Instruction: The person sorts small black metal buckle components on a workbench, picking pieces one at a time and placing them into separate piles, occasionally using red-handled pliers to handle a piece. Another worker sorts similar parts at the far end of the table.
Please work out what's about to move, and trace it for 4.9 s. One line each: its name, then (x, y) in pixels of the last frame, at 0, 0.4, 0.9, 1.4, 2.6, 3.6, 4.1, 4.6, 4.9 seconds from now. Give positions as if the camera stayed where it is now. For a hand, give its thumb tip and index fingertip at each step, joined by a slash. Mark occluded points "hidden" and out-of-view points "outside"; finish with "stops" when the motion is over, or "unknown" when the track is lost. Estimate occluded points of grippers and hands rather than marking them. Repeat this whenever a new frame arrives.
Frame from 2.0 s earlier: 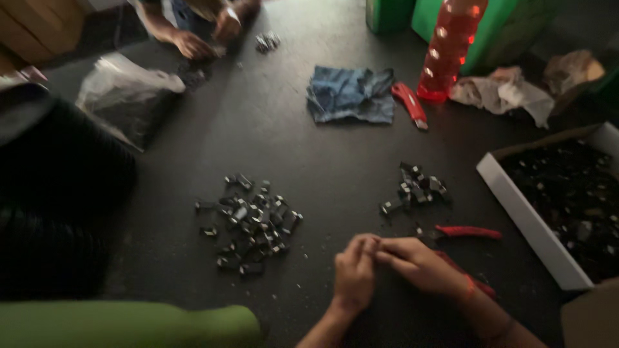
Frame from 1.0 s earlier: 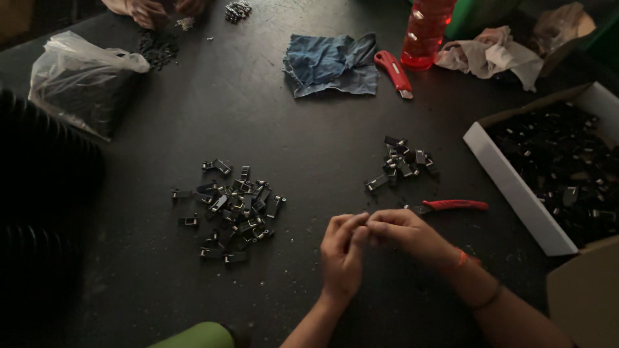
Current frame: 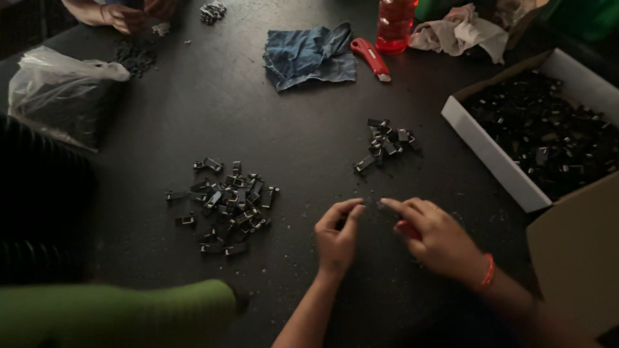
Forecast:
red-handled pliers: (403, 224) (405, 231) (409, 228) (405, 230) (400, 237) (427, 191) stops
black metal buckle: (346, 218) (356, 221) (356, 222) (355, 230) (352, 236) (338, 223) (337, 215) (336, 207) (342, 202)
left hand: (356, 208)/(360, 204) (366, 214)/(370, 211) (366, 216)/(369, 212) (365, 224)/(369, 219) (366, 228)/(368, 225) (329, 208)/(330, 193) (322, 213)/(339, 200) (330, 207)/(329, 196) (336, 208)/(335, 196)
right hand: (397, 227)/(384, 195) (400, 239)/(388, 204) (400, 236)/(392, 206) (395, 248)/(390, 209) (400, 256)/(385, 223) (352, 200)/(350, 195) (342, 243)/(339, 234) (361, 204)/(353, 197) (357, 206)/(351, 199)

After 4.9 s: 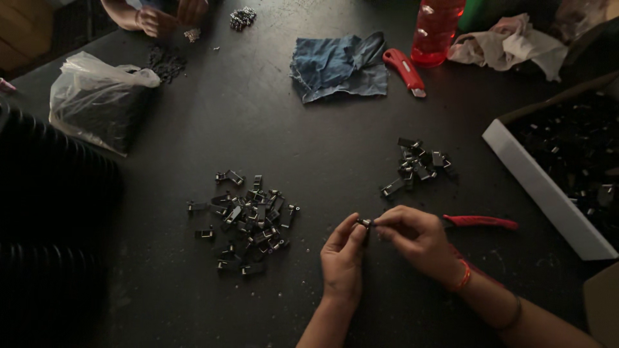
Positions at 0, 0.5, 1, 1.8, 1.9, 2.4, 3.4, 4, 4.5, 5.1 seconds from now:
black metal buckle: (365, 224) (378, 230) (361, 228) hidden hidden hidden hidden hidden hidden hidden
black metal buckle: (393, 189) (393, 189) (393, 189) hidden hidden hidden (381, 203) (392, 217) (381, 223) (384, 231)
left hand: (358, 230)/(357, 216) (371, 235)/(370, 225) (360, 231)/(359, 221) (389, 188)/(389, 180) (383, 198)/(383, 177) (390, 205)/(391, 188) (373, 212)/(370, 205) (384, 220)/(386, 210) (372, 216)/(377, 215) (375, 221)/(380, 218)
right hand: (382, 231)/(375, 223) (391, 230)/(385, 228) (388, 218)/(387, 217) (412, 181)/(405, 183) (413, 175)/(410, 177) (403, 172)/(404, 167) (395, 205)/(390, 208) (398, 209)/(393, 216) (388, 229)/(383, 228) (390, 238)/(376, 243)

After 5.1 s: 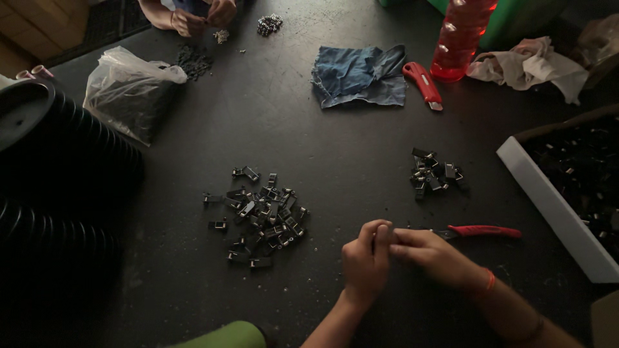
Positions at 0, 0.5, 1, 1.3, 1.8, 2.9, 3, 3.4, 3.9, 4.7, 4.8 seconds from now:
red-handled pliers: (464, 240) (464, 240) (464, 240) (458, 251) (439, 266) (446, 275) (446, 275) (444, 278) (478, 254) stops
black metal buckle: (392, 238) (393, 233) (368, 232) (375, 234) (375, 252) (397, 258) (399, 257) (397, 257) (385, 254) (362, 243) (363, 237)
left hand: (384, 227)/(389, 225) (384, 224)/(387, 220) (379, 220)/(382, 214) (387, 224)/(391, 215) (385, 245)/(387, 238) (396, 258)/(399, 253) (396, 259)/(399, 254) (397, 259)/(400, 252) (383, 245)/(392, 245) (361, 231)/(358, 228) (364, 234)/(362, 226)
right hand: (397, 246)/(383, 249) (400, 230)/(391, 238) (420, 239)/(419, 222) (452, 264)/(449, 215) (425, 278)/(415, 241) (425, 294)/(422, 251) (429, 294)/(421, 252) (432, 291)/(424, 257) (396, 254)/(391, 243) (380, 250)/(378, 246) (388, 240)/(385, 234)

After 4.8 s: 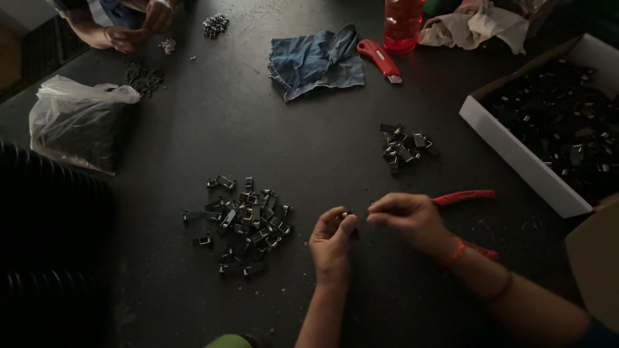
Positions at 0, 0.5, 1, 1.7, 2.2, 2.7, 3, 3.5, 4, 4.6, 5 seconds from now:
black metal buckle: (350, 221) (363, 218) (367, 218) hidden hidden hidden hidden hidden hidden hidden hidden
black metal buckle: hidden hidden hidden hidden hidden (383, 173) (374, 173) (374, 173) (381, 170) (376, 199) (353, 203)
black metal buckle: hidden hidden hidden hidden hidden hidden hidden hidden (393, 175) (382, 189) (365, 207)
left hand: (350, 218)/(347, 210) (355, 219)/(356, 205) (362, 225)/(361, 210) (345, 220)/(330, 200) (374, 227)/(370, 209) (386, 230)/(386, 218) (379, 229)/(369, 205) (377, 225)/(366, 203) (378, 223)/(366, 202) (377, 222)/(358, 198) (351, 212)/(348, 202)
right hand: (374, 219)/(370, 214) (375, 215)/(370, 210) (380, 215)/(376, 211) (405, 172)/(401, 164) (394, 162)/(397, 152) (386, 181)/(391, 170) (381, 185)/(379, 167) (379, 190)/(378, 182) (380, 190)/(385, 166) (392, 182)/(383, 184) (377, 209)/(374, 207)

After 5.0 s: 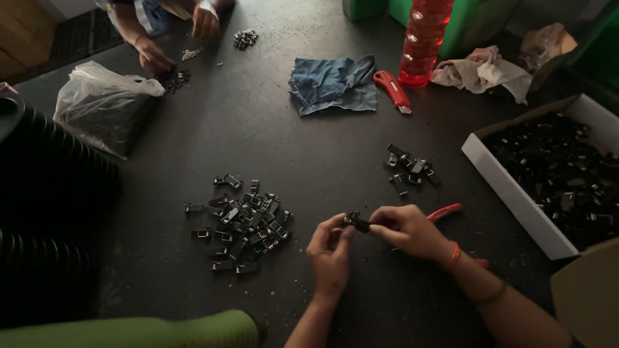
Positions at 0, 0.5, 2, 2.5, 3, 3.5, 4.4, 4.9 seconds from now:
black metal buckle: (351, 219) (360, 210) (352, 222) (353, 224) (361, 226) (346, 223) (354, 240) (368, 249)
black metal buckle: (362, 225) (368, 217) (360, 223) (363, 227) (372, 226) (390, 197) hidden hidden
left hand: (348, 228)/(346, 218) (349, 229)/(346, 222) (347, 230)/(343, 218) (351, 230)/(349, 216) (360, 233)/(357, 221) (345, 227)/(342, 214) (360, 237)/(356, 224) (362, 239)/(365, 224)
right hand: (373, 229)/(371, 227) (369, 228)/(384, 229) (367, 233)/(360, 213) (368, 235)/(360, 217) (377, 232)/(364, 215) (396, 201)/(389, 189) (370, 248)/(371, 243) (374, 248)/(375, 263)

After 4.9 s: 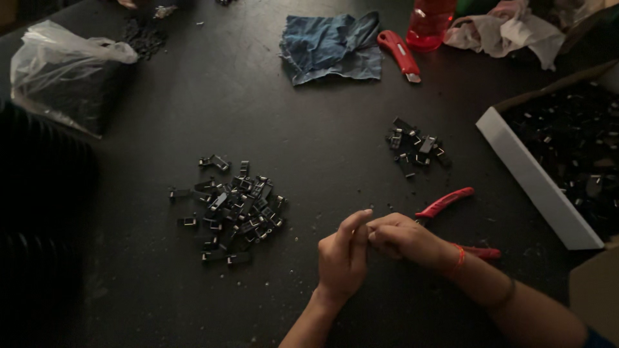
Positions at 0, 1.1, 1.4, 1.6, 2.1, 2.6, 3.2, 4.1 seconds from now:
red-handled pliers: (442, 223) (442, 223) (442, 223) (442, 223) (442, 223) (442, 223) (442, 223) (414, 240)
black metal buckle: (368, 235) (372, 227) (371, 226) (364, 229) (359, 231) (349, 221) (353, 229) (340, 231)
left hand: (363, 225)/(367, 210) (363, 218)/(369, 208) (364, 218)/(370, 212) (358, 216)/(362, 207) (349, 217)/(359, 207) (353, 217)/(354, 204) (347, 213)/(350, 204) (358, 219)/(355, 213)
right hand: (375, 232)/(376, 248) (380, 230)/(381, 239) (376, 239)/(384, 237) (374, 238)/(381, 236) (363, 240)/(368, 240) (383, 209)/(379, 217) (391, 241)/(386, 215) (409, 256)/(402, 206)

